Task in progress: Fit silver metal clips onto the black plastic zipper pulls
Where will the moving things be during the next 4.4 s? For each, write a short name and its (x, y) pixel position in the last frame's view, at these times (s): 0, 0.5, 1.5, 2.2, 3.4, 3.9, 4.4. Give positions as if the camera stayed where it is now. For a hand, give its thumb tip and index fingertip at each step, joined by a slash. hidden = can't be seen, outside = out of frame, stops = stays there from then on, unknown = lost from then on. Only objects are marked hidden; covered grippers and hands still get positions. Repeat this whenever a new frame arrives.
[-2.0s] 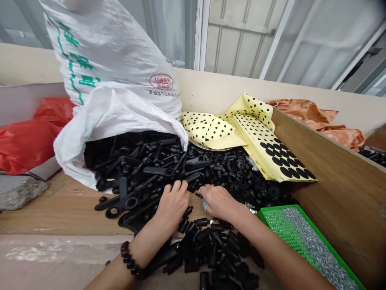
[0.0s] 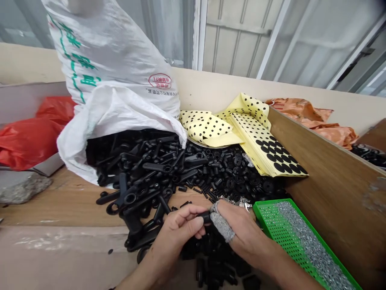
short black plastic cylinder: (205, 218) (208, 232) (201, 216) hidden hidden hidden hidden
short black plastic cylinder: hidden hidden hidden hidden (206, 208) (207, 212) (197, 210)
left hand: (205, 218)/(208, 214) (206, 238)/(213, 236) (198, 220)/(203, 219) (188, 187)/(193, 185) (207, 205)/(206, 207) (203, 213)/(206, 213) (198, 212)/(203, 212)
right hand: (220, 220)/(220, 229) (223, 239)/(221, 252) (213, 197)/(209, 196) (211, 201)/(207, 199) (215, 213)/(214, 221) (211, 217)/(213, 229) (217, 197)/(212, 198)

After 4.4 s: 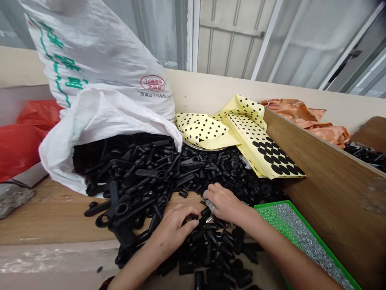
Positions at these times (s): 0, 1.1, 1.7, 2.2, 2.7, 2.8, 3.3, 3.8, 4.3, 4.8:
short black plastic cylinder: hidden hidden hidden (189, 204) (190, 209) (192, 209) (202, 217) (209, 227) (209, 238) (207, 234)
left hand: (196, 220)/(201, 219) (202, 217)/(203, 221) (203, 212)/(209, 210) (191, 207)/(195, 201) (190, 212)/(197, 209) (193, 213)/(199, 209) (204, 215)/(208, 214) (209, 227)/(213, 221) (205, 243)/(215, 235) (206, 238)/(213, 230)
right hand: (216, 203)/(210, 203) (224, 219)/(219, 220) (226, 215)/(221, 215) (212, 217)/(208, 216) (213, 214)/(208, 213) (215, 214)/(208, 213) (219, 220)/(212, 221) (230, 236)/(222, 235) (218, 241)/(227, 251) (219, 240)/(223, 248)

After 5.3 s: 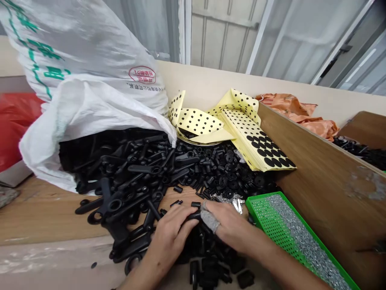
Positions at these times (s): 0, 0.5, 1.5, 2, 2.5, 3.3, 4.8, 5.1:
short black plastic cylinder: hidden hidden hidden (167, 181) (190, 197) (204, 221) (203, 238) (195, 219)
left hand: (194, 220)/(199, 215) (173, 198)/(177, 195) (164, 193)/(170, 195) (166, 182)/(168, 176) (191, 196)/(189, 194) (203, 218)/(204, 216) (200, 241)/(208, 240) (191, 219)/(194, 216)
right hand: (212, 218)/(207, 223) (201, 198)/(197, 194) (198, 198)/(194, 193) (200, 190)/(198, 189) (200, 187)/(203, 186) (226, 227)/(217, 227) (213, 242)/(220, 256) (214, 215)/(218, 228)

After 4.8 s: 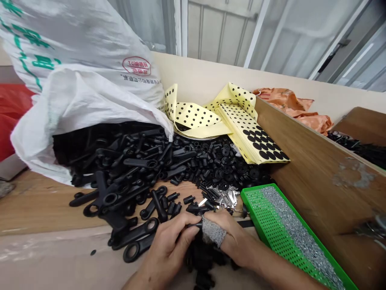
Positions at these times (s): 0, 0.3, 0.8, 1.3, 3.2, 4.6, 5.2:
short black plastic cylinder: (198, 225) (191, 208) (202, 208) hidden hidden hidden hidden
left hand: (195, 228)/(203, 227) (187, 208)/(190, 206) (202, 210)/(205, 209) (213, 221)/(217, 238) (214, 226)/(219, 240) (168, 183)/(175, 182) (181, 187)/(180, 191)
right hand: (208, 228)/(213, 240) (209, 204)/(212, 216) (211, 200)/(197, 192) (210, 223)/(202, 191) (216, 210)/(201, 194) (203, 186)/(200, 185) (200, 185)/(198, 183)

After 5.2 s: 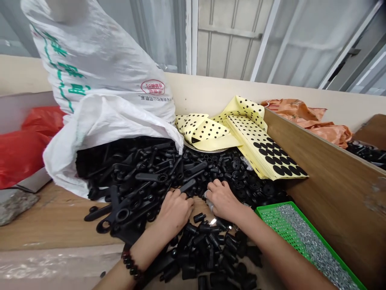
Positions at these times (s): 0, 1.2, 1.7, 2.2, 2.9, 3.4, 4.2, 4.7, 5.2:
short black plastic cylinder: hidden (183, 202) (186, 214) (202, 224) (218, 243) (218, 242) (220, 250) (223, 262) (226, 269)
left hand: (192, 204)/(190, 208) (187, 205)/(186, 195) (189, 218)/(189, 207) (203, 227)/(204, 215) (218, 245)/(218, 235) (216, 242)/(218, 233) (219, 258)/(223, 249) (223, 260)/(226, 256) (220, 277)/(234, 269)
right hand: (211, 202)/(209, 200) (207, 202)/(204, 199) (203, 196)/(202, 197) (209, 215)/(211, 218) (225, 235)/(219, 235) (229, 236)/(225, 233) (236, 266)/(233, 278) (243, 287)/(238, 283) (237, 278)/outside

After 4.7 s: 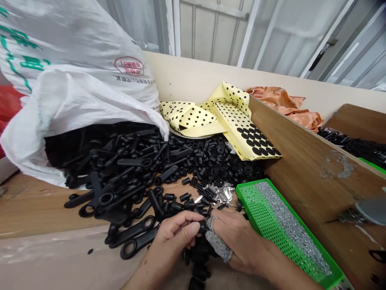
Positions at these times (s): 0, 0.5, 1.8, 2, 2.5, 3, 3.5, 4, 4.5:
short black plastic cylinder: (202, 226) (203, 231) (180, 198) hidden hidden hidden hidden hidden hidden
short black plastic cylinder: hidden hidden hidden hidden hidden (179, 185) (187, 191) (193, 200) (195, 211)
left hand: (201, 224)/(204, 222) (198, 237)/(209, 229) (179, 199)/(184, 196) (180, 190)/(185, 189) (185, 187)/(184, 185) (179, 189)/(185, 184) (189, 194)/(192, 190) (194, 204)/(198, 196) (194, 214)/(200, 208)
right hand: (218, 243)/(214, 241) (212, 236)/(223, 247) (197, 186)/(194, 185) (195, 188)/(192, 186) (190, 189)/(188, 185) (194, 186)/(189, 187) (199, 190)/(192, 190) (218, 206)/(209, 206) (207, 212)/(211, 223)

